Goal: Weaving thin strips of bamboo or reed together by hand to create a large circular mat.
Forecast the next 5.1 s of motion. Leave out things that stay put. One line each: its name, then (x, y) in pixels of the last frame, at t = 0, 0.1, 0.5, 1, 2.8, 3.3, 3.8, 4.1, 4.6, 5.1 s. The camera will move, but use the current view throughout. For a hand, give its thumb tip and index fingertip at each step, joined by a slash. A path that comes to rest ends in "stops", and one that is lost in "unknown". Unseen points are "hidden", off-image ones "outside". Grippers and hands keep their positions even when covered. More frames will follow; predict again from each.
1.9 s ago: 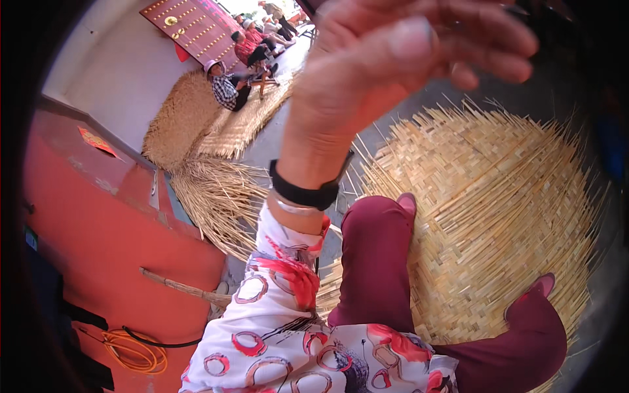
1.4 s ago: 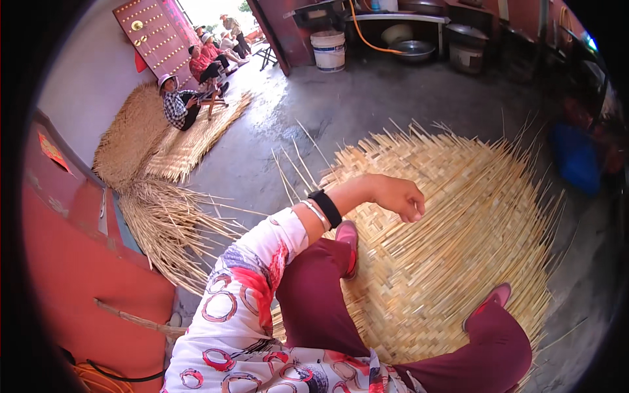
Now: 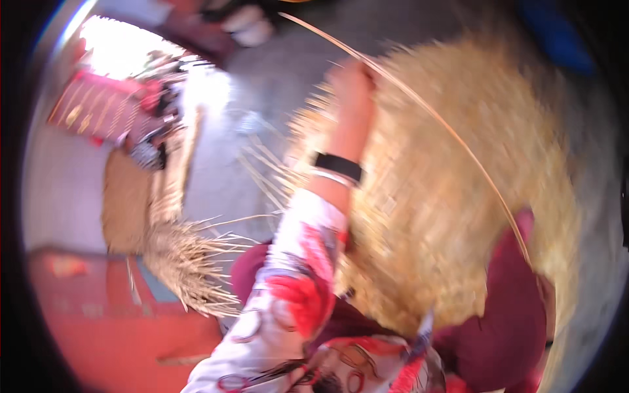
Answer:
long thin reed strip: (460, 141) (419, 113) (314, 39) (297, 121) hidden (432, 204) (415, 191) (415, 178) (403, 198) (389, 219)
left hand: (361, 61)/(368, 69) (327, 54)/(337, 60) (214, 43)/(235, 48) (318, 93)/(328, 100) unknown
right hand: (531, 279)/(523, 280) (535, 275)/(529, 279) (593, 161)/(594, 171) (376, 111)/(380, 117) (401, 139)/(403, 147) (422, 186)/(421, 190) (419, 194)/(418, 199) (424, 178)/(429, 178) (466, 176)/(466, 188) (528, 155)/(532, 159)

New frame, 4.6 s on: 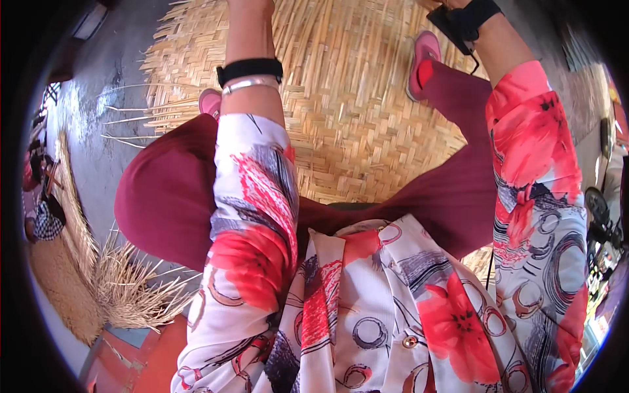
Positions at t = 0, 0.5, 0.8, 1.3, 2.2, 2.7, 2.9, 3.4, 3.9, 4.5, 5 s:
long thin reed strip: (287, 48) (280, 71) (280, 71) (280, 71) (280, 71) (280, 71) (280, 71) (280, 71) (344, 78) (353, 78) (352, 80)
left hand: outside (329, 24)/(330, 24) (348, 59)/(343, 57) (356, 63)/(341, 60) (277, 77)/(278, 77) (352, 78)/(350, 76) (354, 77)/(354, 77) (357, 78)/(355, 79) (345, 87)/(343, 85) (344, 91)/(339, 90) (308, 85)/(304, 94)
right hand: outside outside (368, 49)/(369, 55) (362, 67)/(362, 69) (343, 60)/(348, 67) (357, 60)/(366, 65) (360, 60)/(370, 64) (365, 63)/(373, 67) (355, 59)/(368, 65) (358, 56)/(364, 60) (366, 87)/(371, 88)

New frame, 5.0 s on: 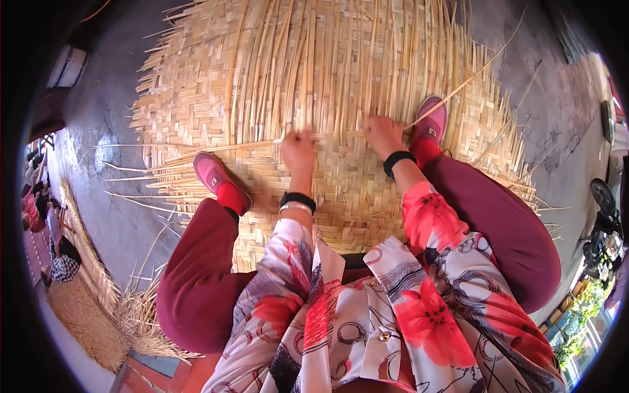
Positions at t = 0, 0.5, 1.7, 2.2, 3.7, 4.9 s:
long thin reed strip: (346, 134) (307, 138) (307, 136) (290, 135) (390, 128) (284, 143)
left hand: (302, 132)/(299, 141) (261, 129)/(266, 134) (210, 142)/(220, 141) (200, 107)/(207, 107) (319, 124)/(301, 106) (186, 161)/(192, 164)
right hand: (362, 127)/(367, 128) (362, 138)/(369, 140) (358, 122)/(361, 124) (297, 137)/(303, 134) (322, 121)/(319, 116) (288, 113)/(280, 100)

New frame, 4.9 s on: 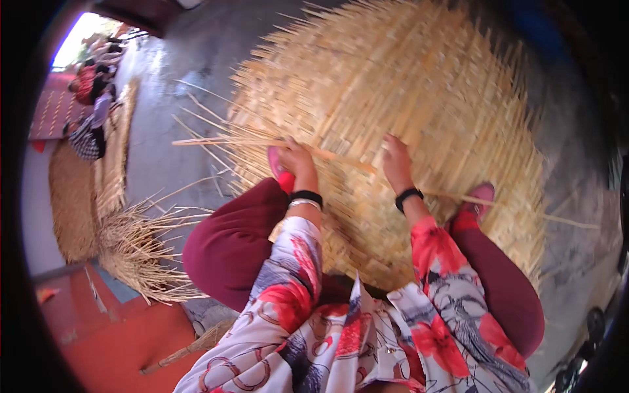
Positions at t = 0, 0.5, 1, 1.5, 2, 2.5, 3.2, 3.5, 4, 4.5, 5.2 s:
long thin reed strip: (371, 170) (388, 183) (443, 200) (443, 200) (443, 200) (379, 170) (421, 188) stops
left hand: (284, 137)/(286, 143) (348, 104)/(350, 109) (384, 145)/(380, 141) (382, 150)/(378, 145) (380, 150)/(382, 149) (319, 131)/(319, 127) (357, 138)/(353, 136) (362, 145)/(355, 144) (358, 134)/(355, 129) (367, 146)/(361, 143) (361, 146)/(360, 146)
right hand: (382, 150)/(381, 137) (356, 179)/(360, 177) (386, 163)/(389, 169) (389, 158)/(391, 167) (387, 166)/(385, 164) (361, 145)/(365, 133) (370, 151)/(373, 158) stops

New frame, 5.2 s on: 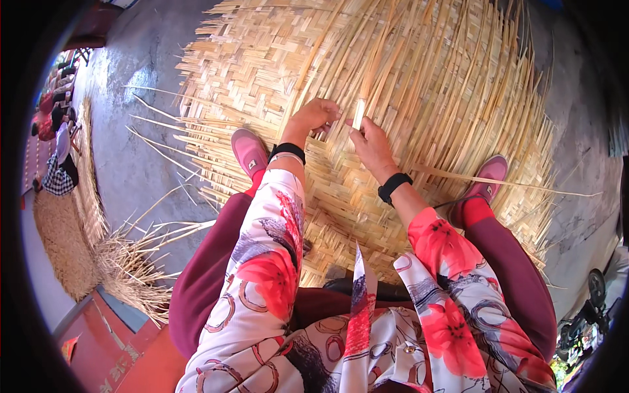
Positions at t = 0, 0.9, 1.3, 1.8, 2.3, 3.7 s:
right hand: (348, 129)/(349, 127) (344, 127)/(343, 120) (347, 128)/(346, 119) (345, 129)/(350, 124) (348, 128)/(350, 129) (347, 115)/(351, 117)

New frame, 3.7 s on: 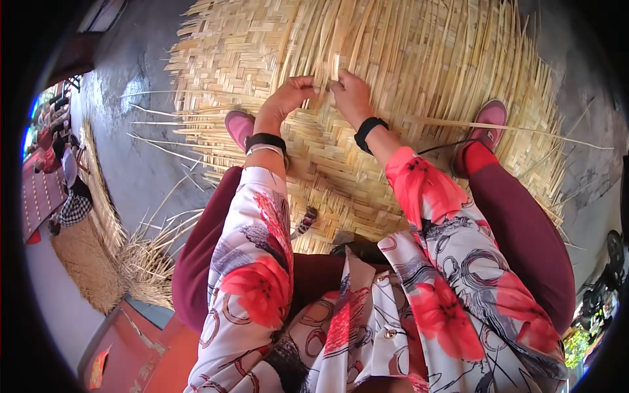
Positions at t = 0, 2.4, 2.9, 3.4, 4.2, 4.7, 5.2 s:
long thin reed strip: (437, 122) (437, 122) (437, 122) (437, 122) (437, 122) (437, 122) (534, 103)
left hand: (317, 92)/(315, 94) (278, 50)/(278, 46) (444, 40)/(433, 25) (590, 157)/(586, 146) unknown
right hand: (330, 82)/(335, 84) (597, 106)/(590, 92) (422, 123)/(423, 122) (498, 159)/(497, 154) (545, 188)/(547, 184) (560, 102)/(549, 102) (516, 80)/(513, 79)

